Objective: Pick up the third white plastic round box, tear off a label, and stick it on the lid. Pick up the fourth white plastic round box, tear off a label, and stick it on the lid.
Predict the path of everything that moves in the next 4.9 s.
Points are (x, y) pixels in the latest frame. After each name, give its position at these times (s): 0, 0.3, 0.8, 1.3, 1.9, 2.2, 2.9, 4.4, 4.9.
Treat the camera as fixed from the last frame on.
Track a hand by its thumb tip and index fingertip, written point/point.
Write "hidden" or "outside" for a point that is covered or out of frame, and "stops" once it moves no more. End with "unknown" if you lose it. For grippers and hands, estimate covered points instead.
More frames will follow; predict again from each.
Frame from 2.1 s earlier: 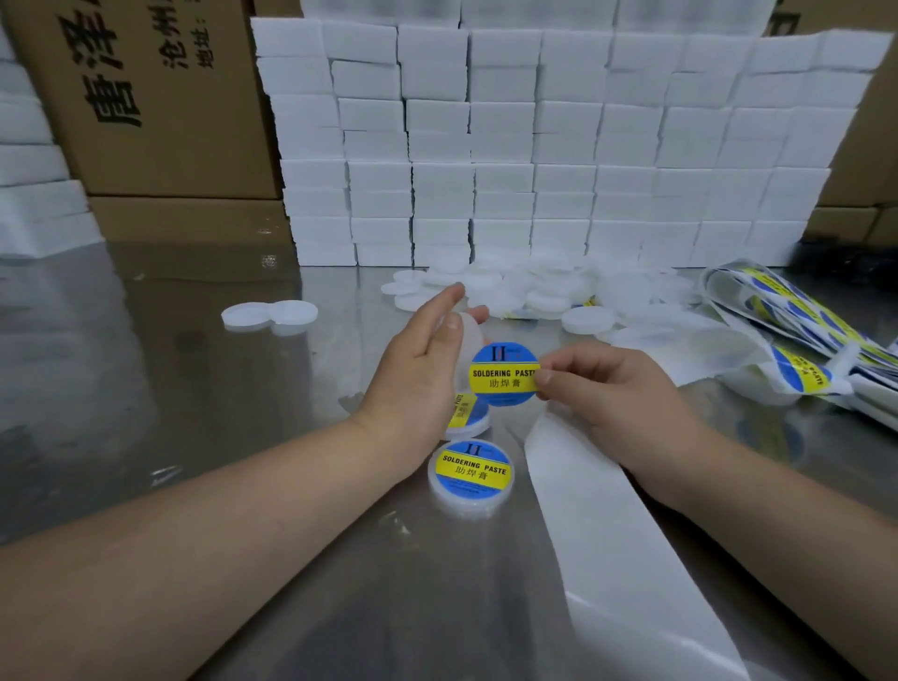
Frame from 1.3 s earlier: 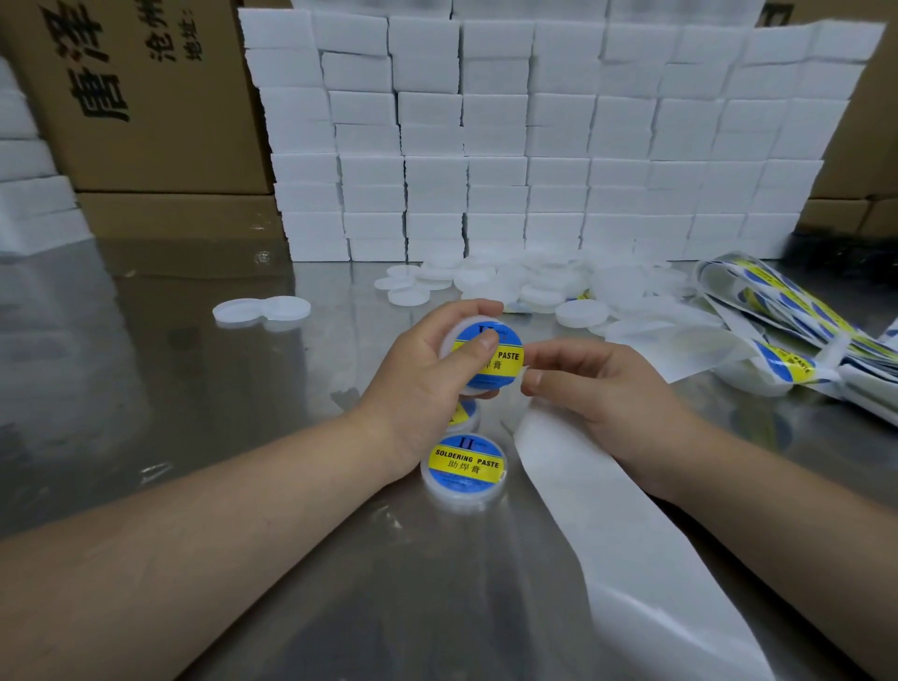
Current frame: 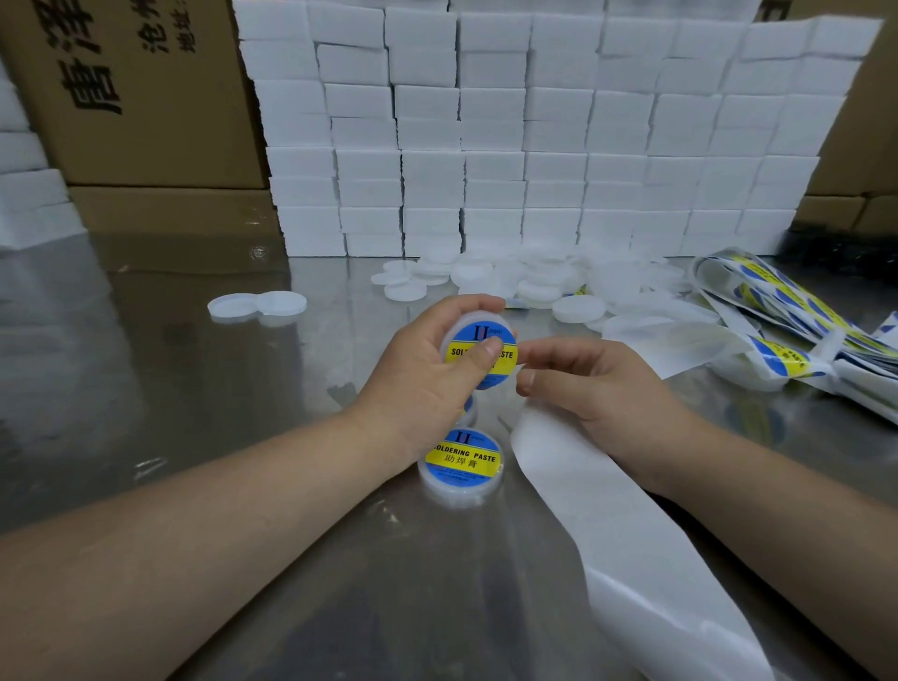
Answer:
white round plastic lid: (477, 351) (476, 350) (455, 333) (504, 381) (473, 402) stops
round blue and yellow label: (481, 352) (479, 352) (455, 333) (504, 381) (474, 399) stops
round blue and yellow label: hidden hidden hidden hidden hidden hidden hidden (595, 312) (570, 320)
long white label backing strip: (568, 463) (569, 464) (565, 458) (563, 467) (555, 452) (533, 430) (532, 376) (576, 424) (566, 421)
left hand: (501, 331)/(517, 302) (498, 325)/(521, 300) (466, 308)/(477, 288) (504, 325)/(513, 345) (453, 341)/(458, 332) (475, 317)/(493, 298) (505, 332)/(506, 288) (470, 290)/(503, 297) (470, 264)/(490, 243)
right hand: (504, 375)/(486, 361) (504, 376)/(482, 359) (517, 352)/(511, 372) (501, 359)/(541, 404) (534, 359)/(523, 364) (545, 368)/(515, 350) (585, 288)/(557, 342) (589, 357)/(568, 337) (576, 355)/(554, 349)

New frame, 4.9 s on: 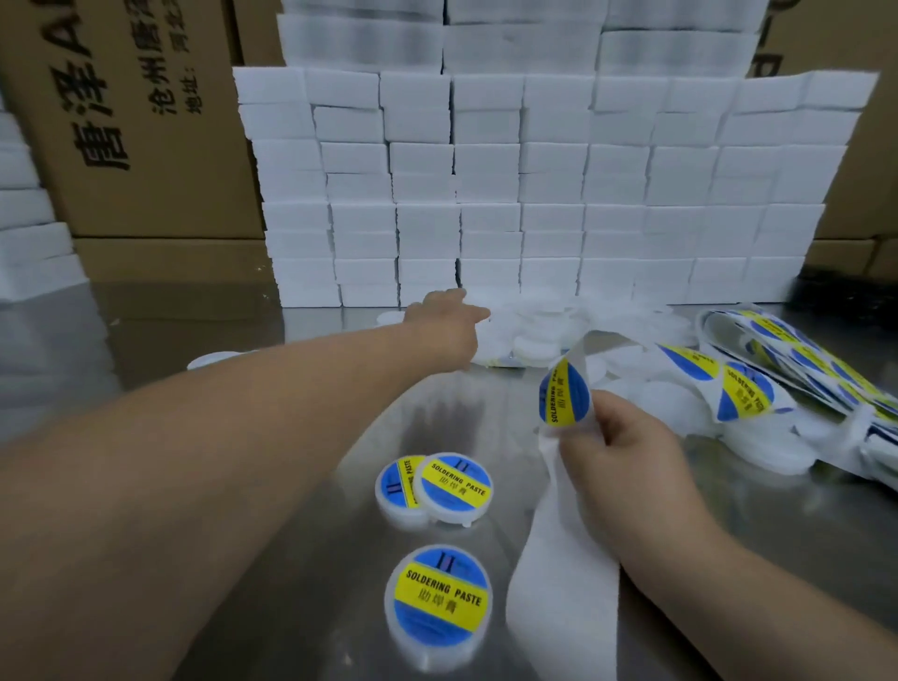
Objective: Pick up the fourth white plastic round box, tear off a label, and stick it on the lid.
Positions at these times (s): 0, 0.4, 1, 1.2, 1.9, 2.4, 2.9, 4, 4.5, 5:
white round plastic lid: hidden hidden hidden (471, 327) (473, 442) (465, 447) (465, 448) (415, 414) stops
round blue and yellow label: (564, 395) (557, 397) (557, 397) (556, 394) (524, 393) (507, 423) (507, 421) (509, 396) (517, 417) (517, 412)
long white label backing strip: (561, 513) (561, 506) (563, 522) (565, 523) (546, 539) (551, 547) (552, 544) (557, 532) (567, 531) (565, 535)
left hand: (462, 322)/(484, 298) (514, 350)/(485, 328) (495, 318)/(470, 306) (470, 309)/(464, 343) (518, 433)/(512, 388) (530, 441)/(500, 410) (516, 428)/(504, 409) (469, 389)/(429, 419) (480, 401)/(423, 401) (473, 400)/(407, 378)
right hand: (571, 433)/(546, 429) (559, 430)/(524, 403) (561, 443)/(525, 422) (559, 438)/(523, 402) (525, 425)/(501, 427) (515, 434)/(504, 444) (508, 435)/(494, 449) (552, 412)/(527, 446) (577, 370)/(553, 436) (561, 375)/(549, 442)

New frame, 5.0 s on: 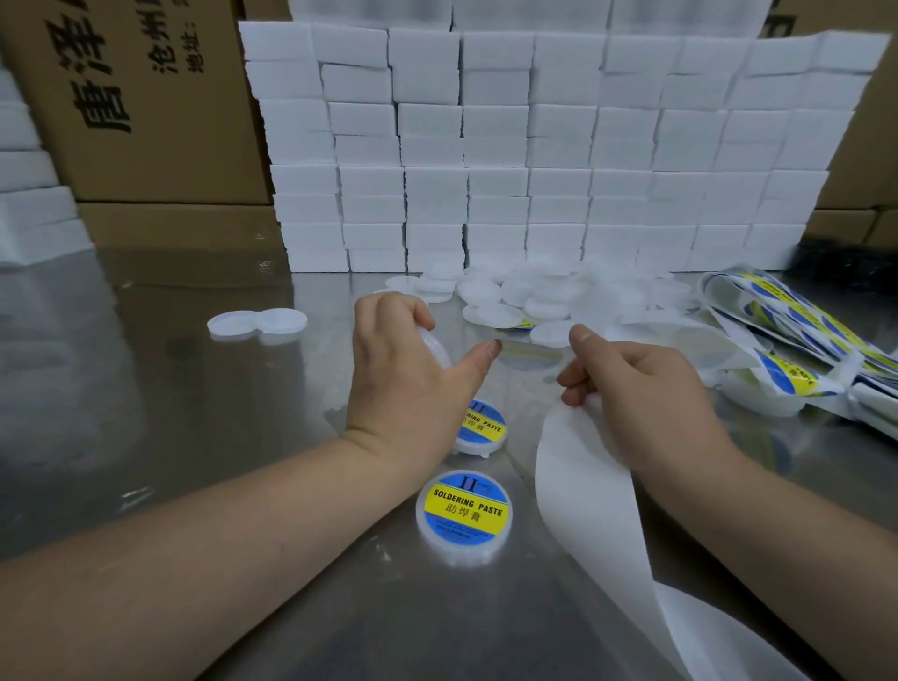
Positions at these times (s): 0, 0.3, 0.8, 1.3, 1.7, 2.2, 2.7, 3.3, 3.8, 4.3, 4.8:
white round plastic lid: (435, 351) (450, 361) (435, 350) (456, 336) (484, 347) (491, 353) (491, 352) (501, 363) (524, 398) (486, 405) (486, 405)
round blue and yellow label: (532, 354) (544, 359) (555, 339) (521, 350) (508, 353) (497, 356) (495, 355) (502, 363) (526, 395) (487, 402) (487, 402)
long white label backing strip: (575, 463) (579, 457) (583, 450) (569, 462) (564, 465) (561, 470) (558, 472) (564, 468) (564, 482) (561, 458) (550, 427)
left hand: (489, 344)/(429, 321) (504, 363)/(447, 333) (484, 338)/(432, 329) (435, 322)/(442, 305) (456, 327)/(492, 300) (487, 337)/(500, 305) (486, 335)/(502, 303) (502, 340)/(528, 311) (536, 365)/(556, 356) (472, 353)/(474, 327) (521, 366)/(540, 309)
right hand: (574, 319)/(561, 382) (572, 319)/(551, 372) (573, 333)/(571, 365) (541, 353)/(536, 369) (530, 362)/(517, 366) (519, 377)/(504, 374) (516, 380)/(500, 372) (528, 347)/(531, 389) (528, 345)/(543, 408) (545, 370)/(534, 373) (524, 381)/(552, 309)

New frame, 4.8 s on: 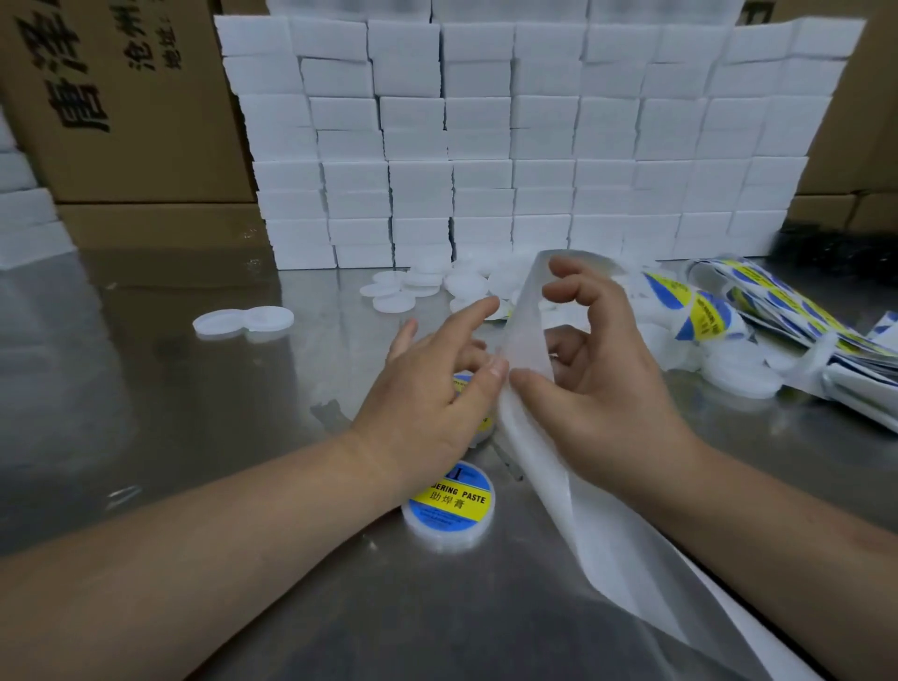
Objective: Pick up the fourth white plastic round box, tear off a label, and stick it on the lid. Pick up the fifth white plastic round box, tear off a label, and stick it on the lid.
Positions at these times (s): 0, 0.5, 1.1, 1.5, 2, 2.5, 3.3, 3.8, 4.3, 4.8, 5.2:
white round plastic lid: hidden hidden hidden hidden (502, 269) (456, 319) (476, 356) (467, 359) (397, 316) (409, 329) (414, 330)
round blue and yellow label: hidden hidden (592, 319) (567, 304) (561, 298) (539, 313) (521, 327) (514, 337) (454, 295) (466, 310) (479, 314)
long white label backing strip: (530, 414) (545, 414) (530, 415) (530, 411) (535, 411) (528, 425) (524, 428) (518, 431) (518, 417) (556, 409) (539, 421)
left hand: (501, 355)/(518, 298) (528, 392)/(545, 342) (447, 285)/(464, 297) (523, 336)/(539, 289) (493, 262)/(487, 280) (461, 327)/(494, 258) (531, 358)/(514, 315) (520, 347)/(510, 323) (428, 284)/(438, 300) (439, 300)/(442, 312) (450, 304)/(451, 311)
right hand: (504, 370)/(528, 298) (554, 299)/(546, 343) (540, 346)/(578, 376) (532, 353)/(536, 327) (534, 351)/(527, 320) (538, 357)/(525, 371) (532, 358)/(514, 375) (524, 359)/(490, 362) (518, 358)/(519, 332) (571, 326)/(543, 252) (562, 344)/(498, 300)

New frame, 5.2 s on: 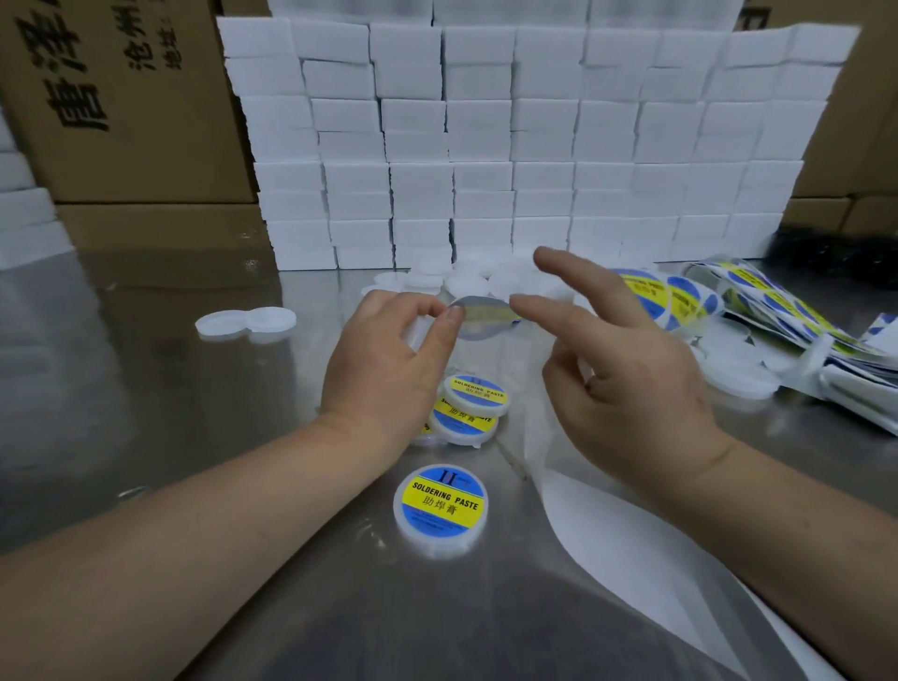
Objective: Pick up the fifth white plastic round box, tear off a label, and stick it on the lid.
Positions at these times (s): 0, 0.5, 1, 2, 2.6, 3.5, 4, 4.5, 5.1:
white round plastic lid: (420, 331) (424, 334) (438, 343) (439, 342) (457, 335) (480, 342) stops
round blue and yellow label: (484, 316) (490, 319) (524, 340) (495, 346) (499, 341) (488, 344) stops
long white label backing strip: (544, 421) (539, 429) (545, 438) (530, 448) (532, 450) (530, 459) stops
left hand: (456, 306)/(457, 313) (462, 309)/(461, 315) (501, 351)/(467, 318) (410, 279)/(480, 300) (453, 310)/(469, 292) (484, 312)/(495, 298) (490, 318)/(497, 302) (491, 318)/(498, 305) (492, 317)/(506, 308)
right hand: (567, 346)/(504, 302) (547, 351)/(519, 363) (544, 320)/(539, 356) (516, 349)/(508, 365) (527, 353)/(503, 344) (515, 370)/(491, 354) (517, 369)/(492, 358) (513, 369)/(489, 361) (510, 371)/(485, 362)

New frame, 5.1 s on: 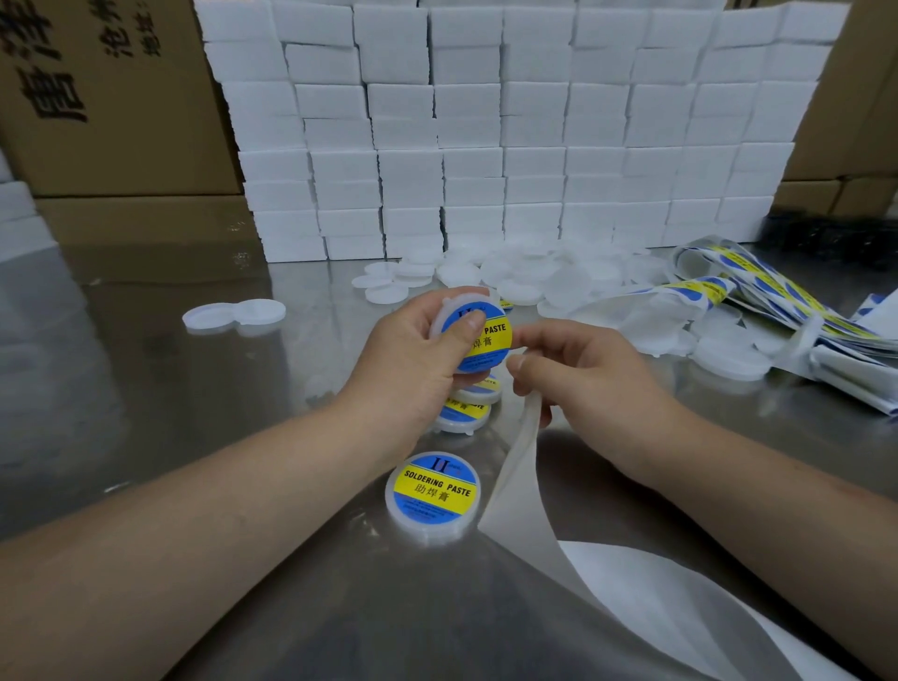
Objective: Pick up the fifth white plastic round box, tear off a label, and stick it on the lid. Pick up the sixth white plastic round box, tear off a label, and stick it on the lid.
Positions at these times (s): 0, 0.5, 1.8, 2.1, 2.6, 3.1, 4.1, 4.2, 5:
white round plastic lid: (470, 331) (473, 341) (447, 419) stops
white round plastic lid: hidden hidden hidden hidden hidden hidden (455, 287) (442, 318) (465, 338)
round blue and yellow label: (476, 334) (474, 341) (449, 417) stops
long white label backing strip: (521, 449) (529, 450) (517, 404) (504, 365) (538, 412) (553, 409) (547, 431) (546, 433) (545, 450)
left hand: (482, 303)/(496, 293) (488, 295)/(502, 291) (505, 308)/(531, 288) (469, 293)/(487, 262) (514, 354)/(563, 318) (437, 285)/(460, 276) (460, 290)/(458, 295) (451, 318)/(456, 312) (516, 335)/(497, 304)
right hand: (501, 357)/(476, 348) (532, 321)/(502, 348) (527, 357)/(498, 310) (583, 276)/(583, 296) (553, 307)/(576, 327) (586, 340)/(558, 328) (554, 325)/(534, 293) (548, 326)/(535, 328) (515, 340)/(497, 314)

